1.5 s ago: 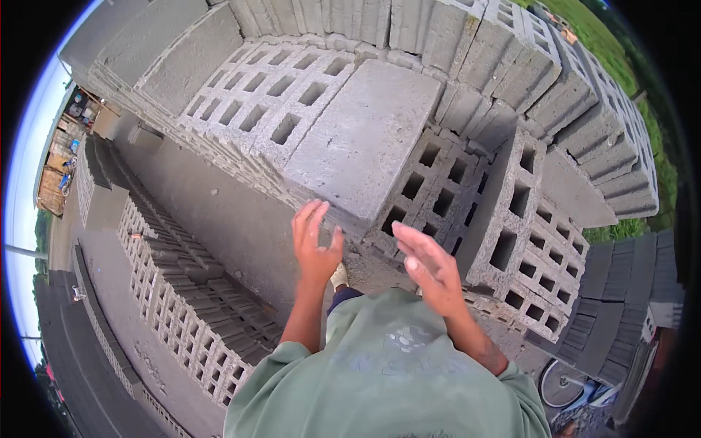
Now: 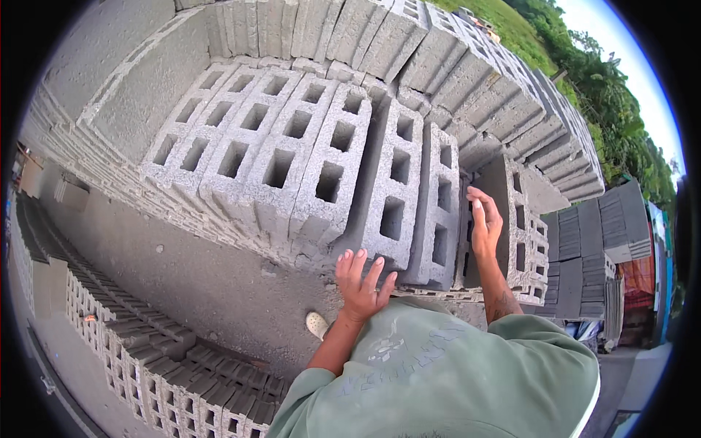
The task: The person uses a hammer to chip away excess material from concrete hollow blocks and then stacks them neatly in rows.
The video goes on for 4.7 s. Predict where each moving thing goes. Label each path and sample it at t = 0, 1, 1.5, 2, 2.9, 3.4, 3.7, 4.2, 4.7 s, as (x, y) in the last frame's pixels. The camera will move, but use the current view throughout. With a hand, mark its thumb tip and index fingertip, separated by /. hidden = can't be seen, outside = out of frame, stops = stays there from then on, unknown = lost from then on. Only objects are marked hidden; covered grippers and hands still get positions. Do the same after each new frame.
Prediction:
light gray three-hole concrete block: (398, 175) (388, 168) (381, 165) (377, 161) (368, 155) stops
light gray three-hole concrete block: (440, 199) (420, 192) (422, 187) (418, 178) (414, 173) stops
brownish gray three-hole concrete block: (513, 219) (513, 219) (513, 219) (513, 219) (513, 219) (500, 218) (504, 223) (475, 214) (458, 197)
left hand: (392, 274)/(377, 259) (420, 291)/(383, 276) (411, 276)/(384, 260) (394, 270)/(369, 249) (407, 276)/(402, 264) (483, 304)/(468, 300) (510, 290)/(487, 284) (478, 295)/(466, 284) (475, 283)/(473, 265)
right hand: (470, 202)/(468, 191) (446, 211)/(433, 188) (436, 210)/(420, 191) (440, 188)/(426, 172) (596, 294)/(586, 268) (515, 199)/(514, 176) (506, 207)/(508, 190) (480, 196)/(479, 178) (480, 185)/(469, 171)

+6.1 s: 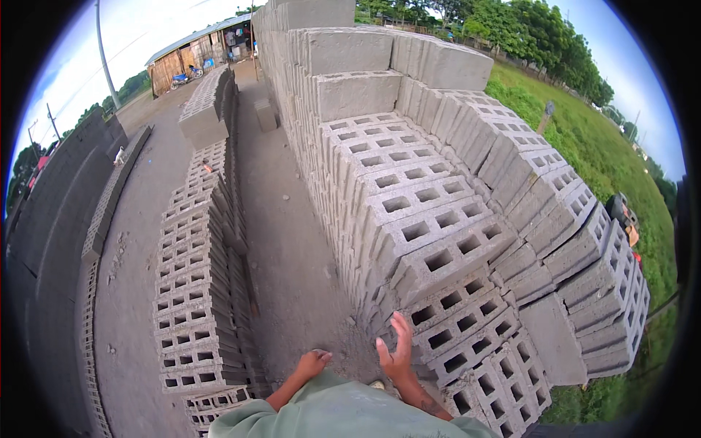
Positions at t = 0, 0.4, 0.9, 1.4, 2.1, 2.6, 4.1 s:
left hand: (331, 354)/(328, 355) (371, 315)/(392, 319) (346, 305)/(363, 331) (437, 237)/(440, 225) (419, 244)/(406, 229) (417, 247)/(406, 233) (275, 322)/(272, 306)
right hand: (384, 338)/(398, 319) (342, 320)/(344, 305) (411, 366)/(410, 360) outside outside outside (305, 279)/(286, 284)

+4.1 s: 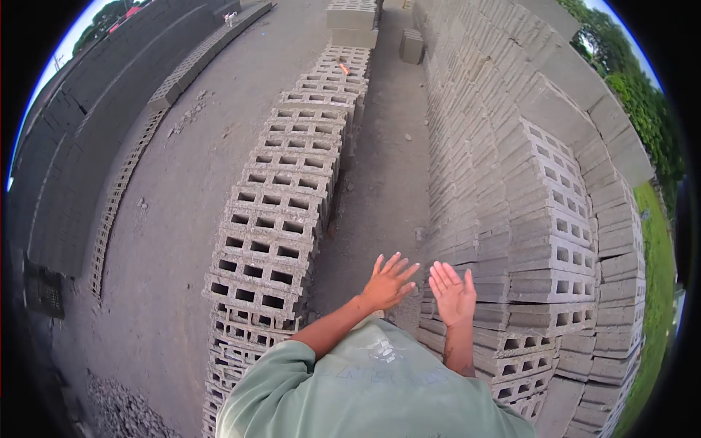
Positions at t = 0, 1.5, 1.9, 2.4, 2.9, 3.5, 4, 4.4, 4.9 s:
rough gray three-hole concrete block: (246, 298) (285, 315) (422, 433) (552, 402) (571, 349) (576, 348) (569, 348) stops
left hand: (409, 290)/(413, 271) (271, 311)/(259, 308) (390, 397)/(384, 386) (536, 378)/(545, 372) (520, 362)/(533, 355) (538, 322)/(537, 294) (544, 314)/(548, 293) (674, 231)/(665, 192) (389, 351)/(387, 334)
right hand: (473, 272)/(449, 263) (383, 381)/(398, 371) outside/(432, 415) (487, 387)/(513, 404) (518, 358)/(534, 362) (570, 363)/(571, 356) (568, 357)/(572, 354) (553, 333)/(569, 320) (540, 327)/(549, 313)

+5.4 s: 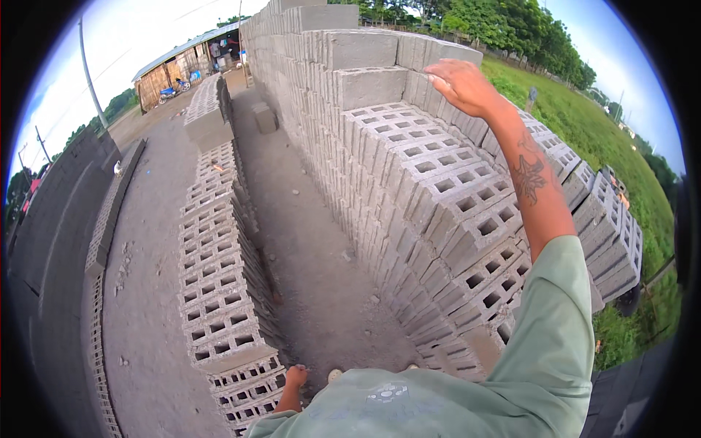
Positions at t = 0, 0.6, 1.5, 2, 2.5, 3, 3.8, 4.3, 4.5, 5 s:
rough gray three-hole concrete block: (223, 349) (223, 349) (224, 357) (231, 362) (336, 357) (492, 256) (497, 247) (514, 235) (512, 228) (512, 228)
left hand: (309, 372)/(304, 371) (306, 401)/(303, 403) (203, 372)/(192, 374) (202, 377)/(195, 381) (287, 378)/(271, 385) (444, 292)/(433, 291) (457, 291)/(454, 296) (445, 227)/(435, 218) (448, 229)/(434, 218) (434, 292)/(430, 287)
right hand: (434, 81)/(430, 70) (404, 43)/(405, 36) (258, 343)/(278, 344) (264, 349)/(271, 348) (388, 337)/(402, 334) (526, 232)/(533, 231) (521, 252)/(525, 248) (532, 217)/(529, 202) (531, 218)/(526, 202) (540, 241)/(529, 228)

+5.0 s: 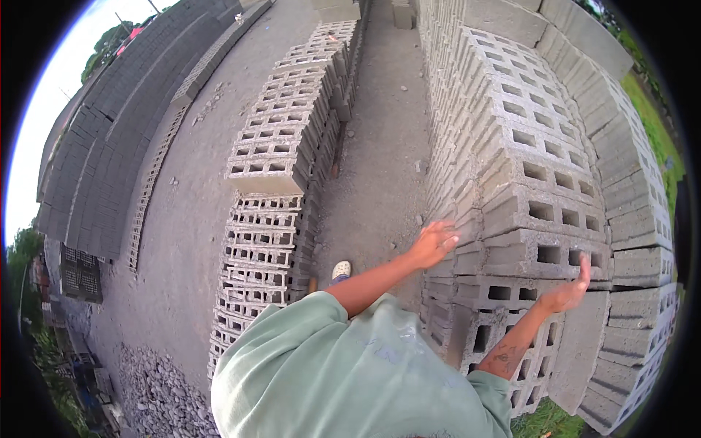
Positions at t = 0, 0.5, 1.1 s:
left hand: (454, 240)/(457, 234) (246, 207)/(242, 205) (239, 184)/(233, 186)
right hand: (583, 282)/(584, 257) (324, 206)/(334, 209) (296, 182)/(303, 184)

